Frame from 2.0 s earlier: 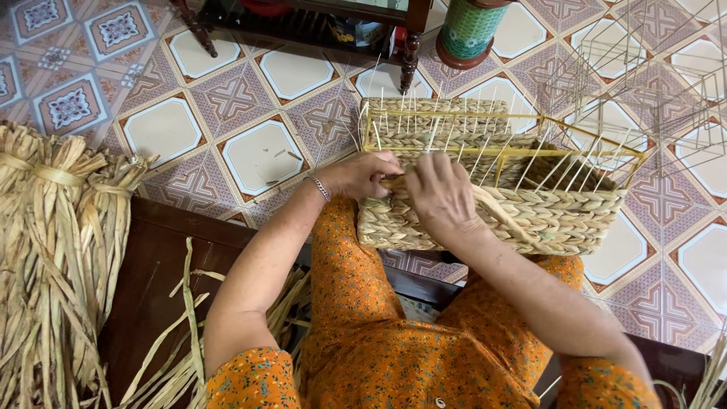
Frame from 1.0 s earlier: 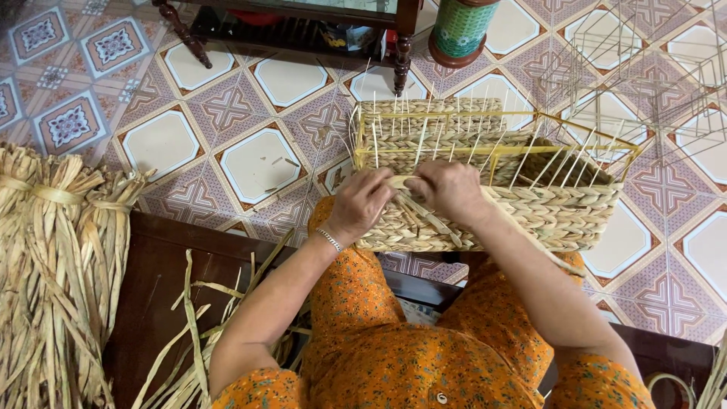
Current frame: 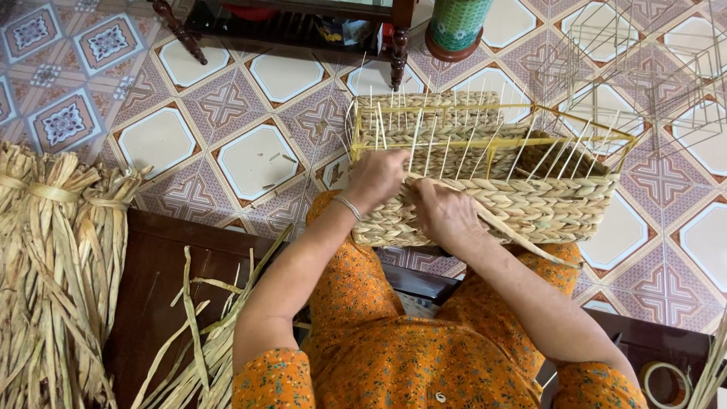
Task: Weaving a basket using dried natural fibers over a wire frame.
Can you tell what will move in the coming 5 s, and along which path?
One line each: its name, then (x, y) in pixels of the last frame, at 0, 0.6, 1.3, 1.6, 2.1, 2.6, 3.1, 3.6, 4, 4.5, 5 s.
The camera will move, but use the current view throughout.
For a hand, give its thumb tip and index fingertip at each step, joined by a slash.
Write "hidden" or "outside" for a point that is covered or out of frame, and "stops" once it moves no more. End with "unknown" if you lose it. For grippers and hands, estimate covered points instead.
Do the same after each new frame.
dried fiber weaving strand: (498, 224) (502, 227) (439, 206) (434, 202) (437, 201) (437, 196) (433, 194) (475, 227) (475, 227) (472, 222) (485, 223)
long dried fiber strand: hidden hidden hidden hidden hidden hidden (257, 270) (369, 219) (502, 253) (569, 223) (541, 212)
left hand: (392, 159)/(397, 169) (402, 193)/(402, 189) (409, 183)/(406, 185) (411, 169)/(403, 172) (405, 167)/(408, 171) (299, 212)/(300, 207) (257, 284)/(259, 283) (361, 217)/(359, 207) (386, 194)/(387, 193) (404, 178)/(399, 183) (405, 187)/(402, 189)
right hand: (419, 191)/(423, 192) (412, 175)/(413, 171) (427, 175)/(449, 178) (431, 186)/(451, 192) (445, 202)/(465, 202) (449, 204)/(456, 203) (447, 207)/(455, 200) (397, 226)/(390, 211) (588, 159)/(563, 161) (475, 174)/(473, 167) (416, 182)/(427, 182)

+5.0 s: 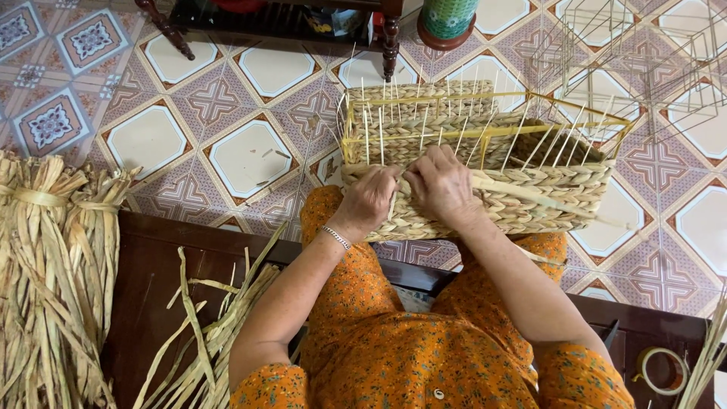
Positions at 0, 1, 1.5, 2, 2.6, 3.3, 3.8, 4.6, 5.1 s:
dried fiber weaving strand: (477, 210) (448, 193) (479, 230) (476, 254) (480, 247) (411, 143) (446, 133) hidden hidden
long dried fiber strand: (534, 198) (554, 161) (554, 152) (527, 208) (546, 194) (541, 188) (597, 204) (618, 149) (570, 171)
left hand: (396, 178)/(394, 180) (404, 178)/(418, 168) (418, 173)/(415, 165) (415, 162)/(408, 166) (415, 162)/(409, 125) (416, 154)/(407, 138) (411, 153)/(398, 134) (429, 189)/(425, 183) (430, 172)/(423, 174)
right hand: (408, 172)/(419, 172) (457, 157)/(461, 155) (462, 151)/(458, 152) (432, 174)/(449, 173) (448, 186)/(457, 189) (441, 189)/(445, 180) (446, 169)/(465, 166) (457, 154)/(463, 157) (444, 168)/(467, 163)

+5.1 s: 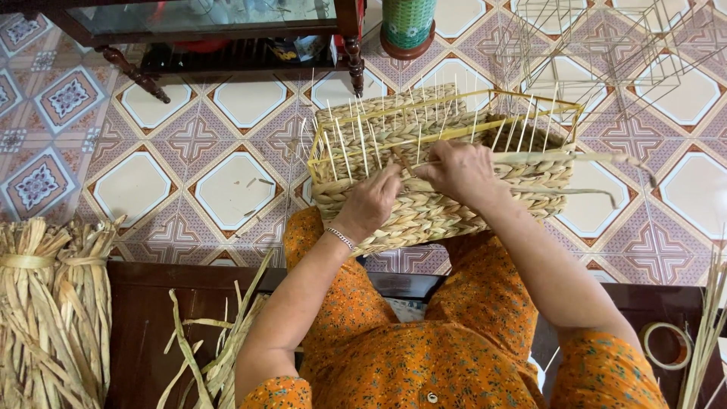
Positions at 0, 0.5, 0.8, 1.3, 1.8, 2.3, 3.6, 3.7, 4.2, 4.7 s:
long dried fiber strand: (534, 158) (488, 208) (531, 200) (477, 190) (513, 174) (451, 202) (484, 213) (484, 214) (514, 160) (459, 189)
left hand: (399, 178)/(393, 181) (403, 158)/(404, 145) (402, 167)/(401, 170) (414, 199)/(413, 193) (416, 178)/(411, 178) (410, 163)/(406, 159) (431, 177)/(424, 178) (433, 177)/(423, 179) (426, 178)/(420, 177) (427, 158)/(425, 139)
right hand: (414, 172)/(436, 163) (432, 185)/(444, 183) (442, 192)/(442, 181) (429, 161)/(440, 162) (424, 177)/(439, 171) (433, 182)/(447, 187) (461, 163)/(459, 163) (457, 155)/(458, 161) (434, 167)/(454, 161) (448, 208)/(465, 181)

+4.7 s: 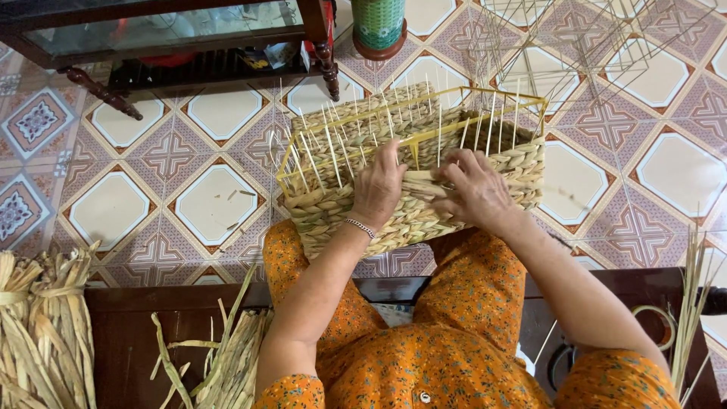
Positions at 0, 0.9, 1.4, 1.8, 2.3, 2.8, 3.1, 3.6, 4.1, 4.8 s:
partly woven basket on yellow wire frame: (416, 173) (411, 173) (410, 173) (412, 172) (410, 172) (410, 175) (411, 176) (410, 173) (408, 174) (399, 172)
long dried fiber strand: (437, 189) (440, 101) (461, 111) (456, 115) (416, 107) (439, 200) (423, 192) (435, 191) (449, 194) (463, 206)
left hand: (404, 160)/(400, 142) (409, 164)/(404, 162) (408, 167)/(406, 165) (403, 157)/(402, 164) (407, 160)/(402, 157) (410, 180)/(410, 188) (392, 196)/(393, 180) (283, 190)/(281, 193) (278, 176)/(280, 187) (268, 170)/(269, 177)
right hand: (428, 208)/(443, 180) (421, 164)/(418, 166) (422, 169)/(422, 170) (421, 167)/(424, 176) (426, 157)/(418, 152) (415, 162)/(410, 167) (435, 154)/(428, 148) (449, 146)/(442, 151) (468, 155)/(470, 154) (523, 149)/(523, 151)

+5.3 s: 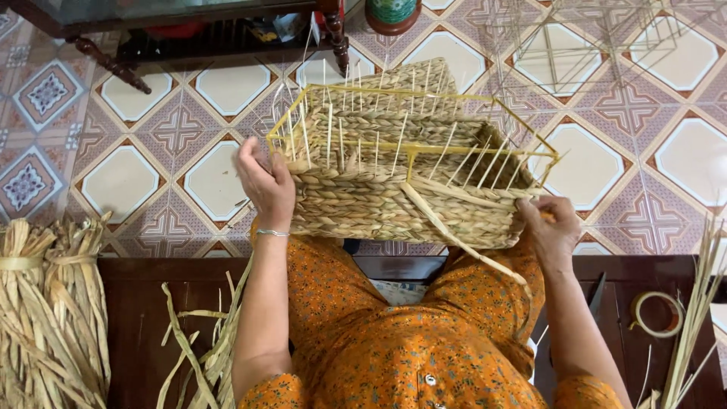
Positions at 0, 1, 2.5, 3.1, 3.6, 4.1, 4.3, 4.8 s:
partly woven basket on yellow wire frame: (407, 177) (411, 169) (413, 173) (408, 169) (404, 170) (404, 162) stops
long dried fiber strand: (454, 239) (470, 217) (462, 205) (458, 204) (487, 231) (489, 225) (489, 223) (489, 218)
left hand: (272, 146)/(263, 142) (444, 195)/(429, 190) (454, 206)/(447, 197) (445, 182)/(445, 178) (451, 170)/(444, 153) (332, 222)/(320, 212) (297, 234)/(285, 228) (258, 254)/(251, 253)
right hand: (523, 204)/(529, 215) (474, 170)/(476, 174) (473, 175)/(485, 176) (457, 176)/(478, 181) (459, 182)/(477, 187) (460, 179)/(480, 182) stops

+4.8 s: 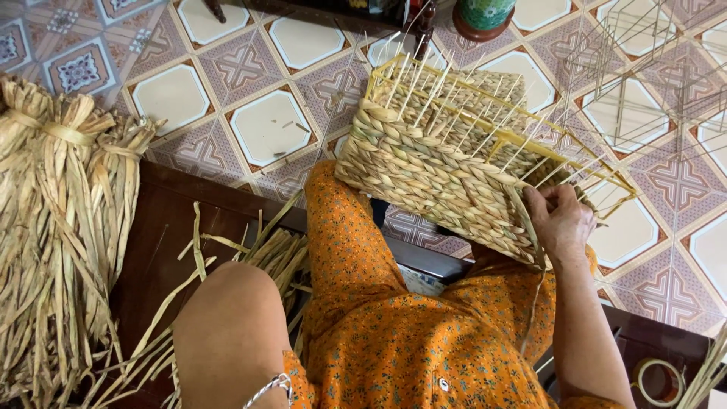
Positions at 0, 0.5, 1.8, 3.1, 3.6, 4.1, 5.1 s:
partly woven basket on yellow wire frame: (468, 165) (471, 169) (480, 171) (486, 174) (475, 173) stops
long dried fiber strand: (536, 244) (537, 248) (545, 260) (543, 269) (536, 278) (550, 226) (541, 257)
dried fiber strand with brown tip: hidden hidden (398, 203) (624, 296) (620, 263) (631, 307) (621, 285)
left hand: (316, 209)/(310, 206) (347, 230)/(337, 231) (391, 215)/(395, 210) (510, 194)/(506, 199) (516, 186)/(514, 180) (514, 195)/(515, 195) (536, 200)/(528, 200)
right hand: (528, 193)/(544, 201) (529, 194)/(547, 201) (541, 199)/(547, 209) (540, 207)/(545, 208) (518, 203)/(531, 210) (554, 226)/(554, 226) (543, 213)/(560, 223)

